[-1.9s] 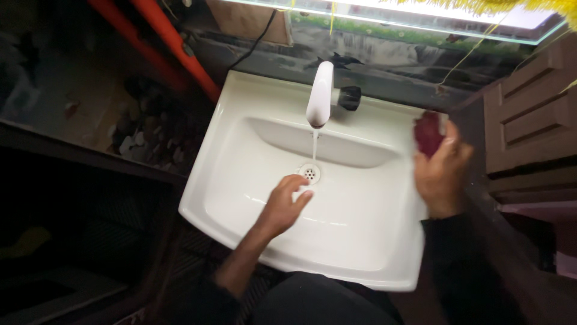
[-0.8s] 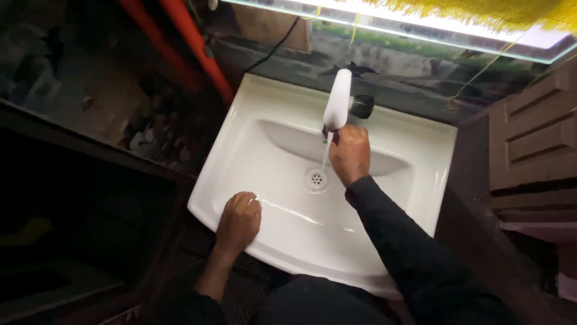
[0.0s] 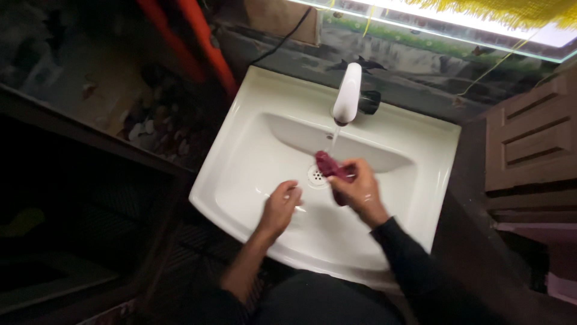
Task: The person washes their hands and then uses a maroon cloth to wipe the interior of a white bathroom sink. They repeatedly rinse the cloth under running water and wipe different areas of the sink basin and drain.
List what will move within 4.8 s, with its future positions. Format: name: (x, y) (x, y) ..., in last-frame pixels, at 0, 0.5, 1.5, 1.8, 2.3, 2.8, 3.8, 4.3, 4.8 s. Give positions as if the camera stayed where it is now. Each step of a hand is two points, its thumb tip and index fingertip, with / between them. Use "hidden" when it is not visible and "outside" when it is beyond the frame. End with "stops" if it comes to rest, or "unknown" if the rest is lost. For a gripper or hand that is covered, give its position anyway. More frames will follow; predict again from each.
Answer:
maroon cloth: (334, 171) (310, 107) (259, 72) (247, 90) (252, 90) (241, 119) (262, 198) (230, 227) (345, 258)
left hand: (299, 190)/(298, 183) (318, 128)/(303, 100) (258, 77)/(255, 74) (245, 99)/(246, 93) (247, 95)/(250, 88) (234, 127)/(237, 113) (259, 219)/(253, 192) (191, 220)/(192, 209) (256, 210)/(257, 208)
right hand: (330, 178)/(343, 163) (349, 203)/(347, 188) (341, 202)/(339, 189) (338, 212)/(334, 199) (337, 214)/(335, 203) (337, 218)/(333, 207) (256, 203)/(257, 180) (237, 239)/(224, 229) (360, 277)/(335, 269)

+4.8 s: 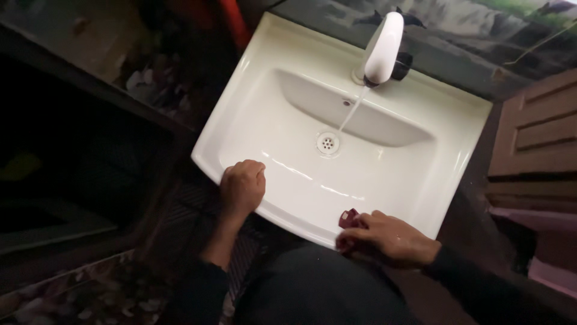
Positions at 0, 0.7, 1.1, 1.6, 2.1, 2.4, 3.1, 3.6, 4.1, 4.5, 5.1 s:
maroon cloth: (350, 226) (308, 199) (273, 183) (293, 137) (295, 128) (313, 184) (363, 190) (374, 185) (362, 173) (362, 155) (345, 171)
right hand: (364, 246)/(339, 236) (309, 205)/(302, 187) (276, 193)/(275, 175) (295, 152)/(290, 139) (297, 149)/(290, 133) (327, 201)/(310, 193) (373, 197)/(372, 197) (374, 200)/(379, 197) (361, 186)/(359, 182) (354, 160)/(354, 155) (342, 174)/(345, 164)

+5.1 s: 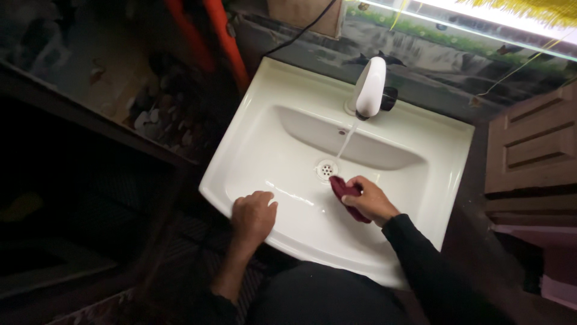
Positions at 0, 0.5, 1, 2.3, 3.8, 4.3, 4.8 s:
maroon cloth: (348, 197) (335, 166) (324, 164) (339, 159) (338, 189) (330, 167) (330, 167)
left hand: (277, 203)/(272, 199) (328, 162)/(327, 159) (296, 152)/(298, 142) (318, 149)/(317, 142) (320, 174)/(303, 165) (323, 154)/(332, 161) (314, 164)/(328, 150)
right hand: (345, 200)/(348, 190) (349, 165)/(342, 158) (375, 153)/(374, 145) (368, 143)/(356, 143) (358, 178)/(355, 171) (331, 176)/(328, 155) (364, 165)/(352, 162)

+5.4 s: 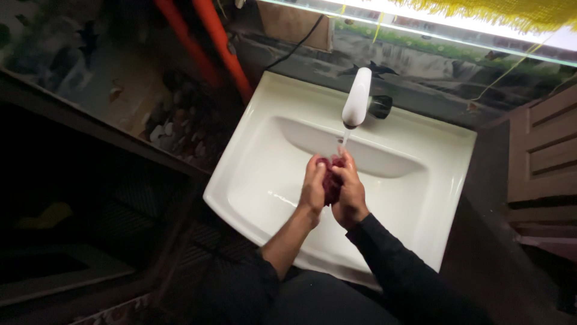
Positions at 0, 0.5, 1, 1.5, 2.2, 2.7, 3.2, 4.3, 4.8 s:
maroon cloth: (331, 181) (336, 188) (341, 194) (428, 140) (392, 142) (399, 163) (345, 218) (307, 183) (280, 215)
left hand: (319, 163)/(321, 155) (343, 170)/(346, 165) (335, 179)/(337, 166) (277, 210)/(275, 211) (279, 209)/(277, 213) (280, 205)/(277, 208) (275, 210)/(272, 214) (266, 213)/(268, 216) (264, 208)/(266, 210)
right hand: (338, 165)/(338, 145) (349, 163)/(334, 169) (349, 164)/(336, 176) (407, 155)/(422, 130) (387, 148)/(391, 133) (400, 174)/(394, 171) (347, 241)/(340, 221) (303, 195)/(300, 191) (286, 225)/(278, 220)

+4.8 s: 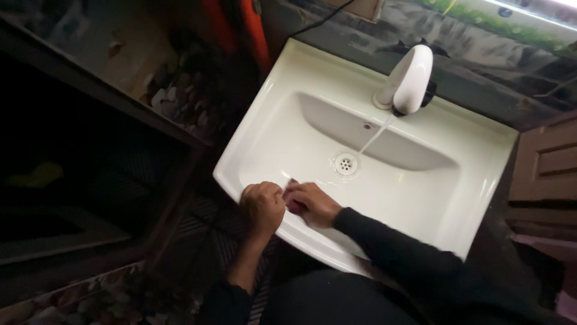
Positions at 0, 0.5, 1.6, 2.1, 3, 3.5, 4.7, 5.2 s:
maroon cloth: (295, 199) (290, 171) (342, 209) (342, 209) (342, 209) (342, 209) (312, 200) (331, 186)
right hand: (296, 209)/(288, 203) (284, 183)/(279, 175) (383, 122)/(373, 115) (354, 122)/(337, 121) (396, 108)/(379, 99) (410, 150)/(404, 143) (310, 210)/(300, 198) (333, 193)/(327, 178)

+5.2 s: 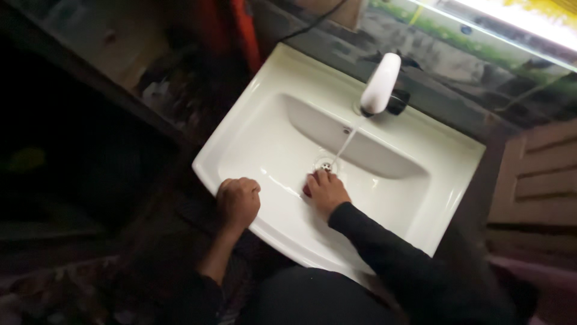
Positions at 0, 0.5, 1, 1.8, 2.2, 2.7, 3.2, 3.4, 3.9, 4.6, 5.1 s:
maroon cloth: (313, 184) (307, 201) (322, 167) (315, 197) (336, 192) (319, 196) (319, 194) (317, 192) (311, 178) (310, 177) (311, 164)
right hand: (315, 193)/(310, 178) (312, 213)/(301, 197) (323, 174)/(321, 164) (319, 209)/(311, 196) (341, 203)/(331, 194) (320, 213)/(314, 202) (318, 211)/(316, 187) (318, 216)/(321, 188) (308, 181)/(316, 174) (309, 183)/(317, 172) (308, 168)/(316, 163)

